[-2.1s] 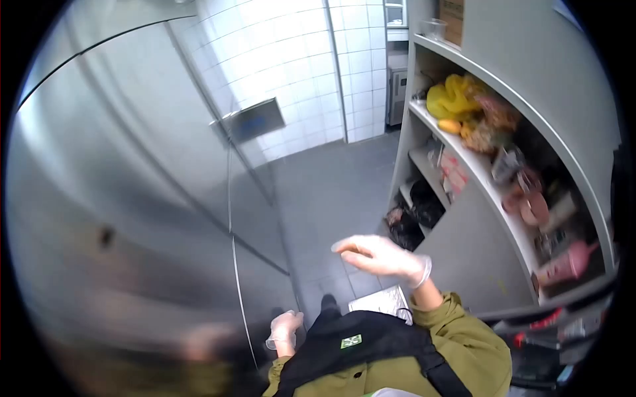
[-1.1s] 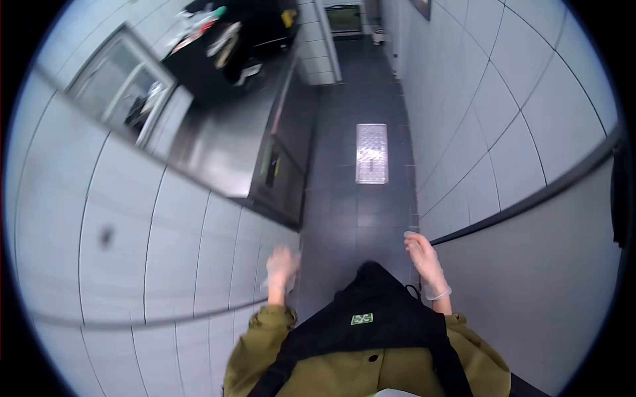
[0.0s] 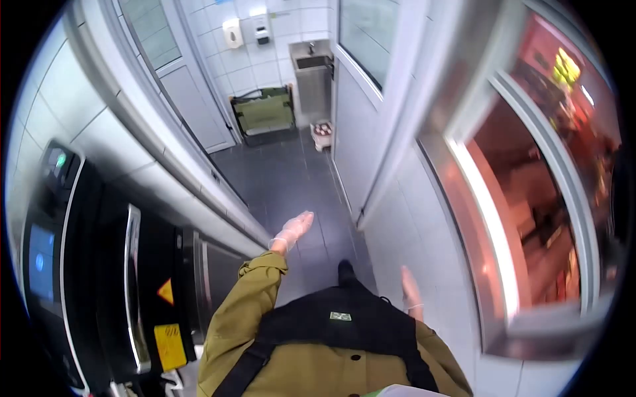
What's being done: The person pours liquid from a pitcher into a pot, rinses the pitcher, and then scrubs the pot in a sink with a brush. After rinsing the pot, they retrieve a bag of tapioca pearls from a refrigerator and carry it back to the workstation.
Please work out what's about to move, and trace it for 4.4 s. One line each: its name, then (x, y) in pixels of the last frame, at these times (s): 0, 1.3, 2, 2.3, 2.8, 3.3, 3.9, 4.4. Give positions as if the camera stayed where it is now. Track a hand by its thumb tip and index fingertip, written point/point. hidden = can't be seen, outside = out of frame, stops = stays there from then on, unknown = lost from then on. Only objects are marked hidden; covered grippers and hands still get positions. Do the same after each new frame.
upper right steel refrigerator door: hidden (68, 147) (68, 147) (67, 142) (64, 146) (83, 114) (94, 110) (92, 114)
upper left steel refrigerator door: hidden (46, 215) (46, 215) (46, 215) (41, 207) (42, 199) (50, 203) (41, 254)
left hand: (308, 222)/(306, 217) (166, 139)/(171, 146) (95, 175)/(97, 180) (68, 175)/(67, 179) (60, 176)/(60, 177) (60, 174)/(60, 176) (66, 175)/(66, 177) (58, 214)/(59, 222)
right hand: (401, 267)/(402, 265) (161, 93)/(161, 95) (83, 145)/(83, 148) (59, 168)/(59, 168) (61, 168)/(63, 166) (76, 149)/(76, 146) (97, 118)/(100, 118) (101, 110)/(104, 110)

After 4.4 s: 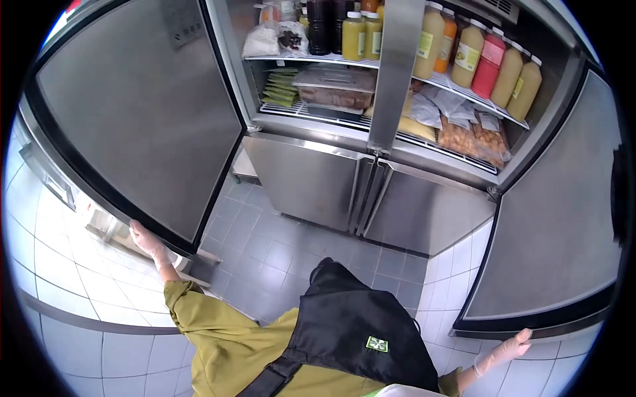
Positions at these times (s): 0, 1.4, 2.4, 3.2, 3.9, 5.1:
upper right steel refrigerator door: (552, 218) hidden hidden (463, 106) hidden hidden
upper left steel refrigerator door: (134, 124) (169, 64) (169, 64) (169, 64) hidden hidden
white bag of tapioca pearls: (291, 39) (291, 39) (317, 71) (393, 206) hidden hidden
left hand: (133, 220)/(136, 217) (275, 32)/(257, 24) (270, 35)/(253, 27) (365, 211)/(365, 191) unknown
right hand: (528, 327)/(523, 332) (299, 37)/(308, 28) (338, 54)/(338, 53) (411, 173)/(409, 174) unknown

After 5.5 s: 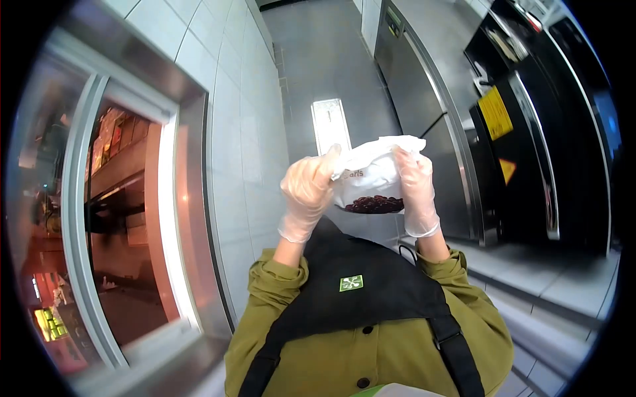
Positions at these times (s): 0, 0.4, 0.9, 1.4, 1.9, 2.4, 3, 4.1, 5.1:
white bag of tapioca pearls: (373, 179) (325, 6) outside outside outside outside (145, 13) (82, 81) (65, 103)
left hand: (336, 168)/(335, 151) outside outside outside outside outside (144, 14)/(144, 15) (81, 81)/(81, 83) (65, 104)/(65, 104)
right hand: (397, 149)/(387, 153) outside/(346, 7) outside outside outside outside (149, 9)/(149, 12) (76, 61)/(75, 61) (66, 101)/(67, 101)

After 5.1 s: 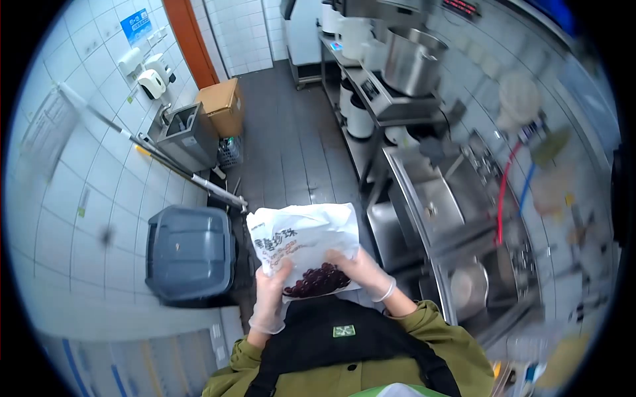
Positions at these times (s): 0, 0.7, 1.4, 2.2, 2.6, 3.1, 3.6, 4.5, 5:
white bag of tapioca pearls: (306, 249) (328, 57) (300, 27) (312, 25) (313, 23) (313, 24) (309, 27) stops
translucent plastic pitcher with liquid: hidden (354, 30) (354, 30) (354, 30) (354, 30) (354, 30) (354, 29) (327, 35) (337, 35)
black tap handle of steel urn: hidden hidden outside (347, 1) (352, 3) stops
left hand: (290, 262)/(292, 253) (285, 41)/(286, 40) (287, 14)/(289, 14) (342, 2)/(345, 1) (352, 1)/(352, 1) (330, 2)/(331, 5) (340, 18)/(339, 20) (318, 16)/(317, 17) (328, 13)/(326, 16)
right hand: (330, 254)/(325, 250) (332, 57)/(334, 59) (301, 26)/(302, 30) (308, 23)/(311, 27) (306, 21)/(309, 26) (306, 22)/(309, 26) (302, 24)/(304, 28) stops

